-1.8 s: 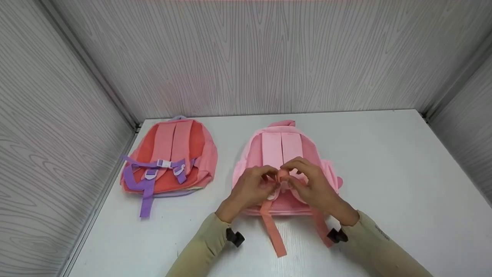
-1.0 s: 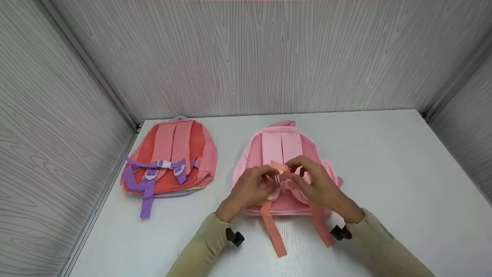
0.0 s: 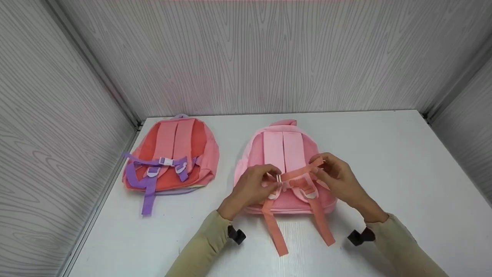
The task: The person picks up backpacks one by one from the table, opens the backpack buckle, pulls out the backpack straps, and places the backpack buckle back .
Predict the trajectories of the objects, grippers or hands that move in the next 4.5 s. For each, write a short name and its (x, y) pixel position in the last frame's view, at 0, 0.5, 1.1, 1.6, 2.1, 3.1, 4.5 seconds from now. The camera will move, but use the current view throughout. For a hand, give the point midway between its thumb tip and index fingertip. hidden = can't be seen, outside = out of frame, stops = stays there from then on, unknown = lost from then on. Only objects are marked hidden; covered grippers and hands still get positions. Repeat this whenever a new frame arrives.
left hand: (278, 176) (276, 175) (284, 175) (290, 175) (297, 174) (312, 175) (325, 175)
right hand: (307, 164) (317, 163) (323, 166) (326, 167) (327, 169) (328, 170) (330, 172)

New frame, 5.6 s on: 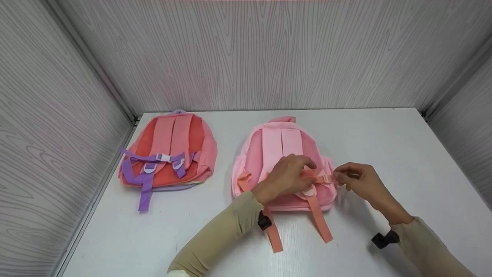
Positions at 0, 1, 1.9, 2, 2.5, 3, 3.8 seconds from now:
light pink backpack with orange straps: (284, 164) (284, 164) (284, 164) (285, 164) (291, 163) (305, 161) (333, 155)
left hand: (312, 171) (242, 168) (237, 183) (238, 183) (245, 182) (261, 181) (292, 175)
right hand: (330, 171) (332, 177) (330, 183) (329, 183) (335, 183) (349, 180) (377, 175)

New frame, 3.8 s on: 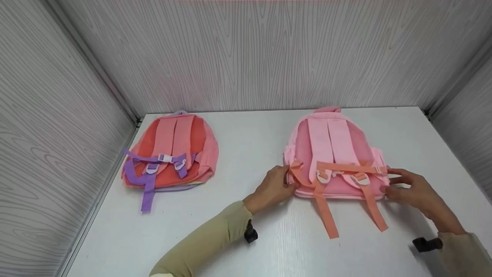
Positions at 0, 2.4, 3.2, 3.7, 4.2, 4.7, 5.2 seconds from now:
light pink backpack with orange straps: (334, 155) (388, 144) stops
left hand: (293, 176) (346, 164) (296, 153) (252, 148) (197, 153) (145, 154) (115, 161)

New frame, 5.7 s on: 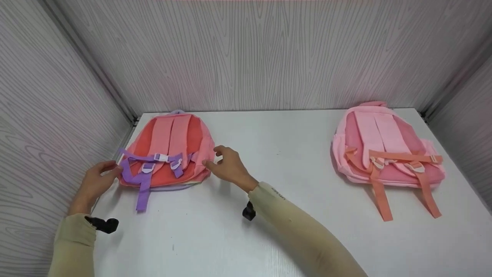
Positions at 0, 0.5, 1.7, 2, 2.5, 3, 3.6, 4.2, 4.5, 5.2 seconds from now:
coral backpack with purple straps: (168, 151) (169, 150) (184, 154) (193, 154) (206, 155) (216, 156) (233, 158) (251, 161) (260, 161) (275, 162)
left hand: (115, 159) (118, 163) (138, 166) (148, 167) (163, 170) (173, 172) (190, 174) (209, 177) (217, 177) (230, 179)
right hand: (206, 153) (199, 156) (213, 162) (223, 162) (238, 165) (249, 167) (268, 170) (288, 175) (297, 176) (312, 178)

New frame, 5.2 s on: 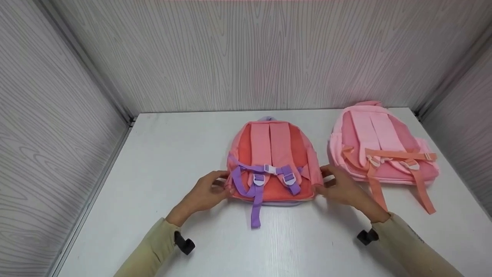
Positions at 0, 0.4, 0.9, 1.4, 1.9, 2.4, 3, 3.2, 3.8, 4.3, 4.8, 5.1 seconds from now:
left hand: (229, 178) (226, 175) (235, 162) (253, 162) (265, 164) stops
right hand: (310, 177) (313, 171) (300, 163) (283, 162) (274, 167) (270, 167) (270, 166) stops

